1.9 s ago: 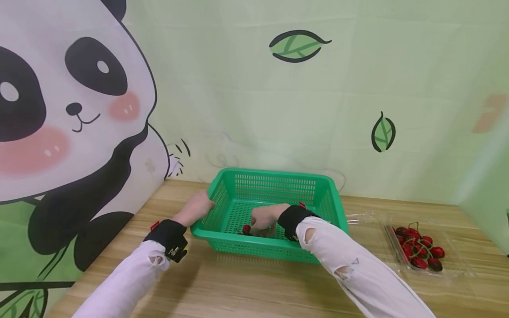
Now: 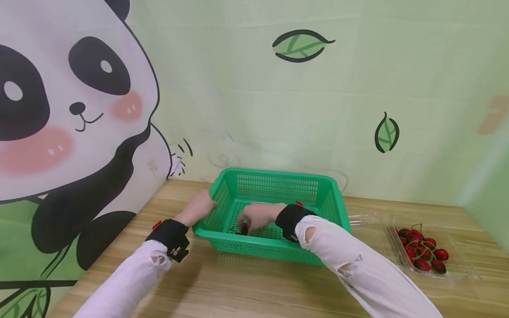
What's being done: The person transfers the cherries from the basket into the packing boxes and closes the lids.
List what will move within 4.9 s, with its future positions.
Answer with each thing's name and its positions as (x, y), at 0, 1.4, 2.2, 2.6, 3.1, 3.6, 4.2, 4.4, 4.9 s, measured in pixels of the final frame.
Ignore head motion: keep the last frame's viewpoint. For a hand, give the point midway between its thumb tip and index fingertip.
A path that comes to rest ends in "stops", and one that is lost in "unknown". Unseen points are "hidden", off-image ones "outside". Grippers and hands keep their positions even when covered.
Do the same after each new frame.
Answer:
pair of red cherries: (245, 228) (255, 233) (258, 233) (259, 234) (265, 235) (270, 230) (278, 219) (280, 214) (291, 201)
right hand: (242, 228) (251, 230) (258, 231) (260, 231) (264, 228) (268, 222) (276, 212) (279, 208) (290, 196)

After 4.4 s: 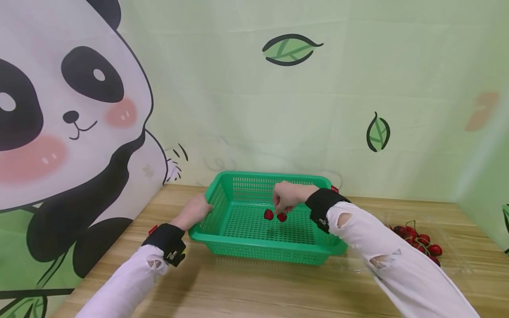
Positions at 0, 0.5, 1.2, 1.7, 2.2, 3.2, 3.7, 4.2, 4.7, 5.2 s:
pair of red cherries: (275, 216) (285, 202) (312, 184) (350, 179) (386, 195) (398, 223) (398, 228) (397, 226) hidden hidden
left hand: (211, 205) (211, 205) (211, 205) (210, 206) (211, 205) (211, 205) (211, 205) (212, 206) (216, 193) (274, 236)
right hand: (274, 210) (284, 197) (310, 182) (345, 178) (377, 193) (390, 220) (389, 223) unknown

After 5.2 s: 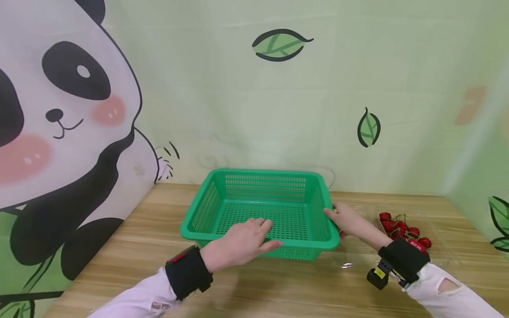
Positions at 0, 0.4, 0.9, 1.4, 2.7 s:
green plastic basket: (262, 214) (262, 214) (250, 214) (221, 211) (185, 207)
left hand: (266, 233) (264, 240) (251, 241) (224, 235) (191, 233)
right hand: (318, 206) (317, 207) (302, 208) (273, 202) (245, 201)

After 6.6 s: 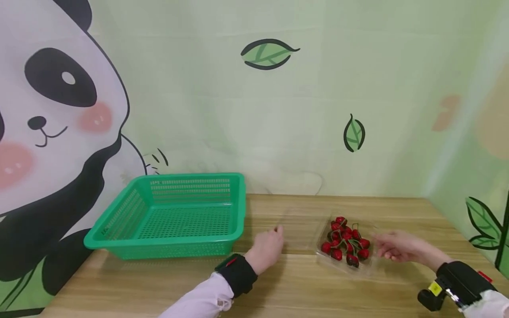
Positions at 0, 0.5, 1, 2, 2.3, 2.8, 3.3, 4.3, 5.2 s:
clear plastic clamshell box of cherries: (340, 243) (339, 241) (328, 243) (305, 246) (305, 246) (298, 247) stops
right hand: (360, 237) (361, 211) (350, 227) (329, 250) (327, 238) (319, 240) (321, 213) (308, 210) (318, 203)

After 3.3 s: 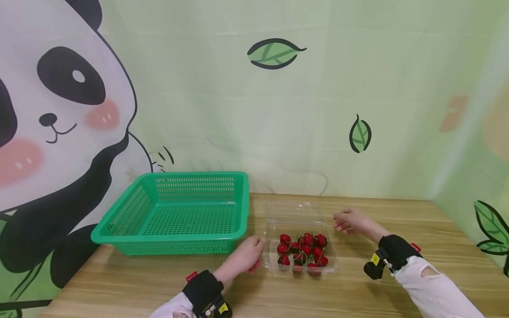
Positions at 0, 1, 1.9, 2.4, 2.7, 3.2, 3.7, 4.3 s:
right hand: (325, 214) (312, 210) (322, 204) (323, 220) (324, 222) (324, 225) stops

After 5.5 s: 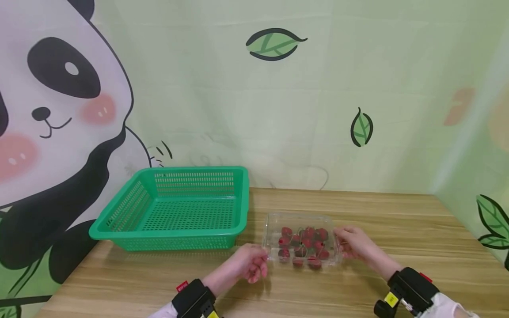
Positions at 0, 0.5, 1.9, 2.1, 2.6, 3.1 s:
clear plastic clamshell box of cherries: (302, 241) (302, 240) (300, 230) stops
left hand: (265, 248) (265, 248) (264, 237) stops
right hand: (324, 228) (323, 227) (322, 240) stops

